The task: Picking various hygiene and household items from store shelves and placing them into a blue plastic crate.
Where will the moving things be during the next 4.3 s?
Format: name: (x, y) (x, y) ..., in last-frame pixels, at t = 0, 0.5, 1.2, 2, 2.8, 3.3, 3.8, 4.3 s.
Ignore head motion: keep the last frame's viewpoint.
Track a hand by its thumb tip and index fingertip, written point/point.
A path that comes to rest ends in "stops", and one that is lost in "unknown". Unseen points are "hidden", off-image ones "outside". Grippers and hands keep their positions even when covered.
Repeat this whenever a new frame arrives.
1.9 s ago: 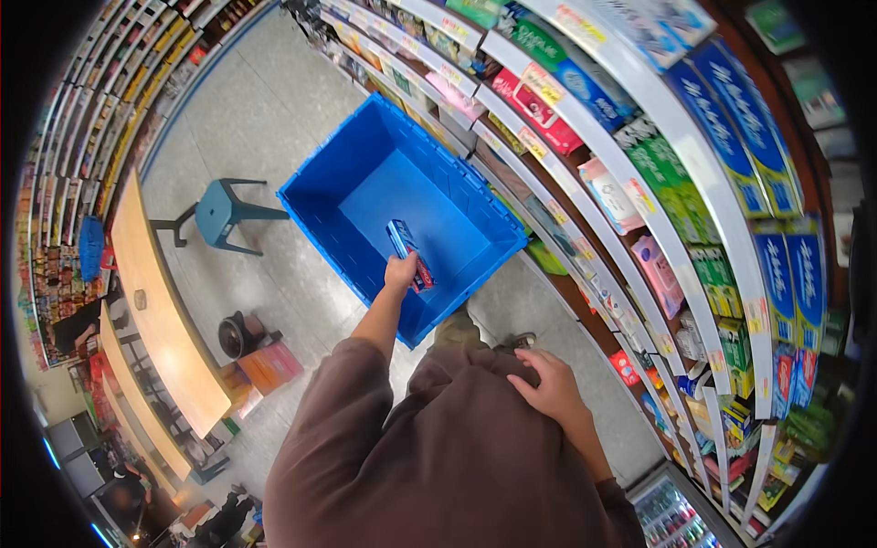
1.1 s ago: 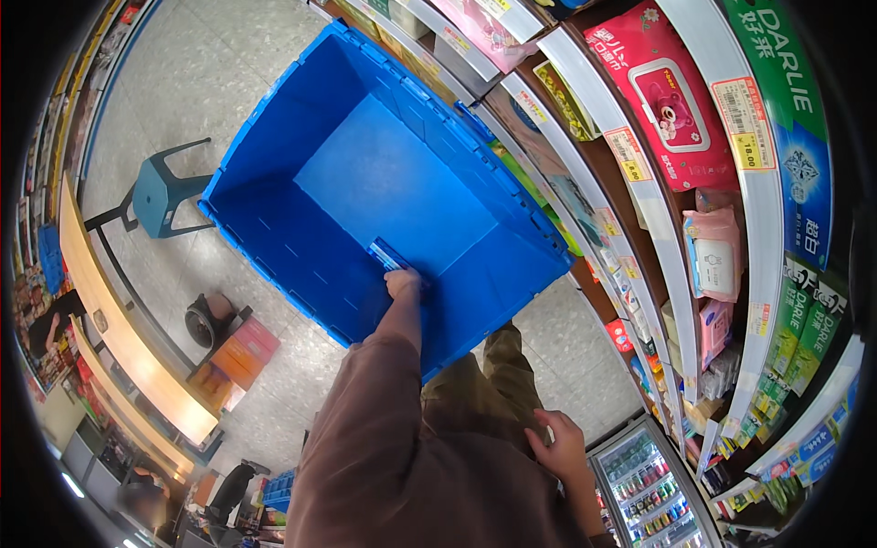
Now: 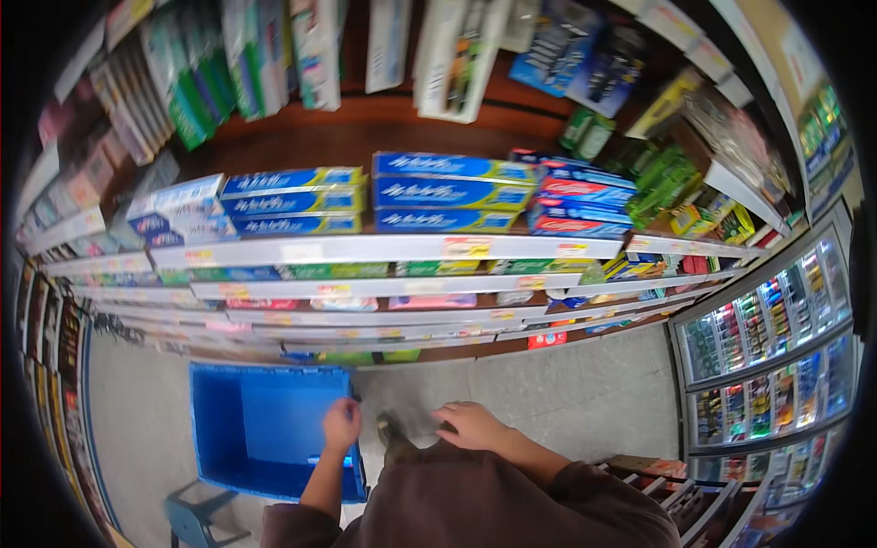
blue and red Colgate toothpaste box: (586, 189) (586, 189) (581, 185) (390, 396) (335, 460) (333, 460) (326, 460) (341, 467)
left hand: (358, 408)/(355, 405) (498, 408)/(499, 396) (505, 410)/(504, 394) (406, 419)/(393, 412) (337, 460)/(333, 469) (340, 458)/(332, 466) (359, 456)/(352, 449) (346, 468)/(343, 460)
right hand: (440, 432)/(436, 416) (559, 338)/(561, 326) (604, 203)/(606, 173) (412, 410)/(397, 405) (421, 454)/(409, 438) (421, 458)/(409, 438) (425, 445)/(417, 428) (450, 448)/(445, 433)

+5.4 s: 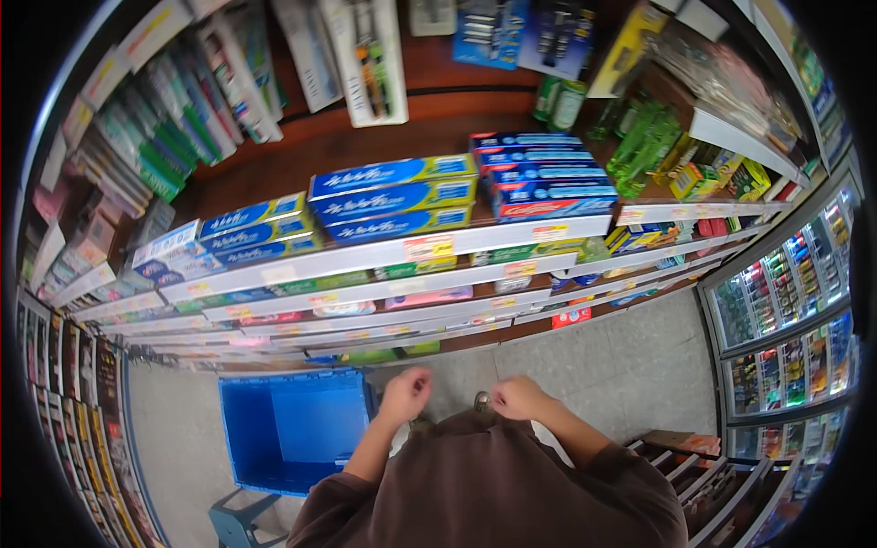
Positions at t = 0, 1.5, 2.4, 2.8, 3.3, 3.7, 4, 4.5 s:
blue and yellow Yunnan Baiyao toothpaste box: (392, 178) (392, 178) (400, 174) (406, 152) (301, 430) (331, 447) (361, 448) (373, 451)
left hand: (430, 383)/(430, 374) (550, 212)/(550, 187) (386, 188)/(393, 133) (386, 207)/(365, 158) (305, 421)/(296, 416) (324, 440)/(327, 449) (361, 441)/(353, 456) (371, 444)/(372, 455)
right hand: (496, 406)/(498, 400) (577, 442)/(565, 438) (580, 433)/(571, 433) (574, 429)/(566, 429) (565, 429)/(556, 425) (503, 429)/(496, 417) (510, 453)/(508, 440) (508, 466)/(508, 453)

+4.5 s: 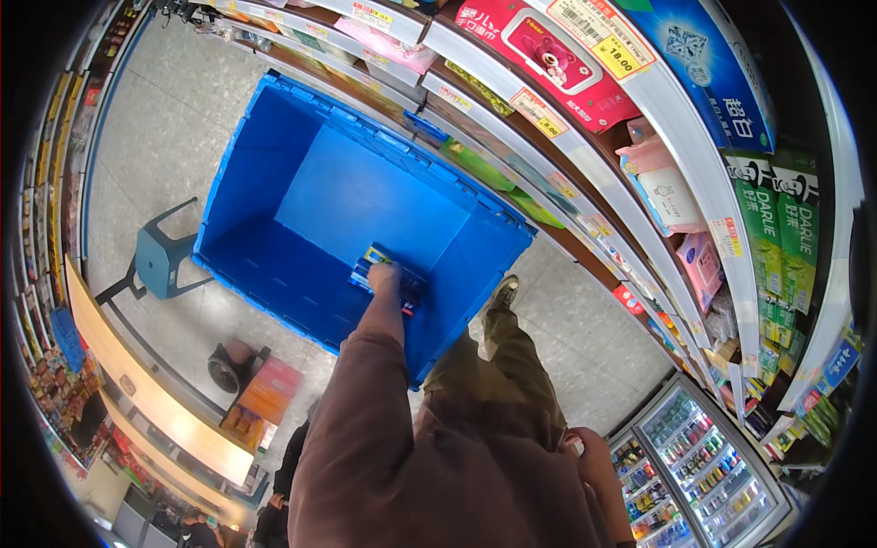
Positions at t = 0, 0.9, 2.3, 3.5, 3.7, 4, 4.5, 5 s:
left hand: (398, 262)/(388, 272) (418, 265)/(423, 253) unknown
right hand: (564, 448)/(570, 435) (554, 415)/(562, 402) (617, 388)/(622, 377) (558, 422)/(565, 410) (558, 422)/(565, 411) (552, 409)/(559, 397) (557, 383)/(563, 369) (570, 368)/(577, 355)

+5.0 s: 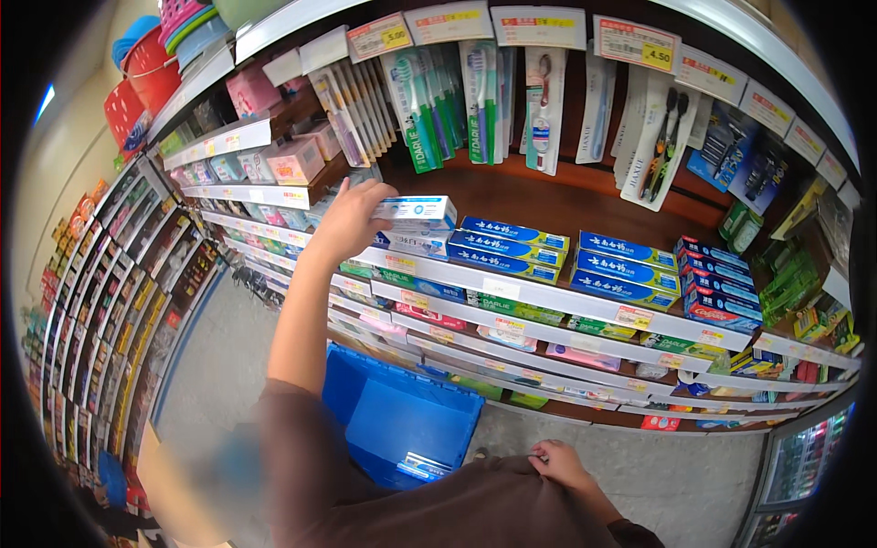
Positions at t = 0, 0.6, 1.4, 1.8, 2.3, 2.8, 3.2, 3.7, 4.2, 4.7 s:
white and blue Crest toothpaste box: (404, 211) (388, 426) (434, 456) (437, 454) (433, 459) (423, 453) stops
left hand: (385, 225)/(391, 200) (391, 418)/(375, 403) (438, 451)/(409, 447) (436, 451)/(423, 446) (449, 463)/(445, 457) (449, 437)/(449, 433) (492, 436)/(494, 430) (602, 420)/(606, 391) (636, 353)/(613, 321) (642, 363)/(623, 331)
right hand: (534, 459)/(538, 451) (524, 474)/(528, 464) (552, 532)/(558, 523) (549, 530)/(555, 521) (548, 522)/(552, 514) (526, 495)/(531, 486) (537, 478)/(541, 468) (637, 447)/(645, 436) (693, 365)/(713, 343) (701, 368)/(718, 355)

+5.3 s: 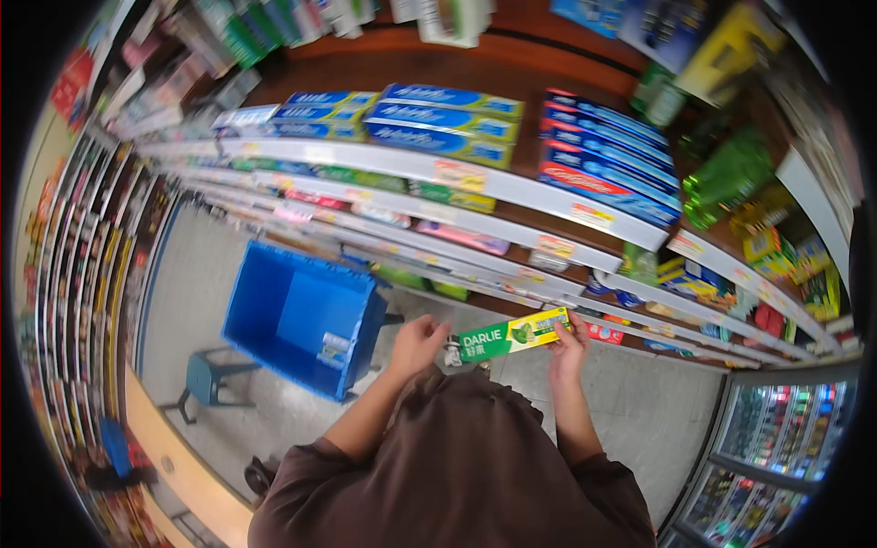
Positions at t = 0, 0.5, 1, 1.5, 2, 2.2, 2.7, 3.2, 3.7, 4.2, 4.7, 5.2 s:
large green and yellow Darlie toothpaste box: (510, 336) (354, 324) (340, 346) (352, 355) (346, 352) (331, 340) stops
small green and yellow Darlie toothpaste box: (452, 195) (452, 195) (452, 195) (452, 195) (452, 195) (452, 195) (452, 195) (459, 196) (465, 292) (369, 334) (346, 328) (353, 347)
left hand: (447, 324)/(440, 324) (353, 336)/(356, 333) (345, 340)/(342, 351) (362, 351)/(350, 366) (352, 347)/(352, 360) (347, 323)/(346, 327) (399, 254)/(397, 232) (445, 208)/(413, 175) (443, 304)/(427, 295) (377, 338)/(374, 336) (348, 328)/(350, 326) (361, 346)/(363, 344)
right hand: (559, 322)/(567, 310) (407, 300)/(425, 280) (416, 351)/(426, 336) (426, 379)/(437, 363) (411, 374)/(421, 359) (412, 364)/(422, 349) (487, 285)/(495, 271) (489, 220)/(508, 192) (498, 282)/(509, 274) (386, 312)/(391, 299) (423, 353)/(428, 347) (426, 373)/(431, 366)

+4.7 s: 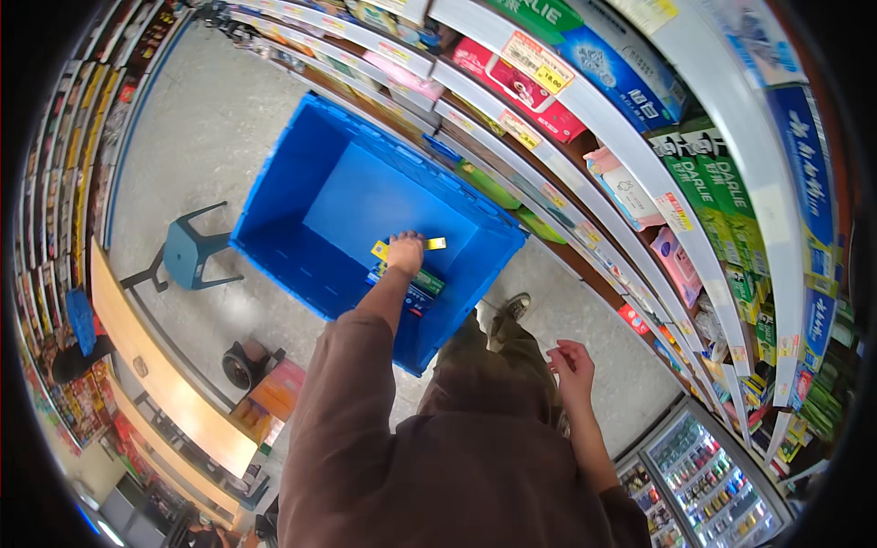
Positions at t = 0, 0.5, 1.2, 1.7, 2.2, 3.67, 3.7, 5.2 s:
small green and yellow Darlie toothpaste box: (418, 245) (411, 263) (422, 264) stops
green and lime Darlie toothpaste box: (726, 199) (726, 199) (726, 199) (726, 199) (726, 199) (726, 199) (726, 199) (420, 241)
left hand: (419, 246)/(420, 242) (422, 264)/(423, 260) (433, 265)/(431, 262) (420, 284)/(423, 273) (417, 280)/(414, 279) (654, 190)/(650, 121) (656, 186)/(649, 116) (422, 241)/(425, 235)
right hand: (553, 352)/(559, 343) (540, 367)/(546, 358) (537, 372)/(540, 365) (534, 366)/(540, 357) (532, 364)/(538, 355) (711, 254)/(724, 235) (714, 250)/(722, 235) (526, 354)/(535, 345)

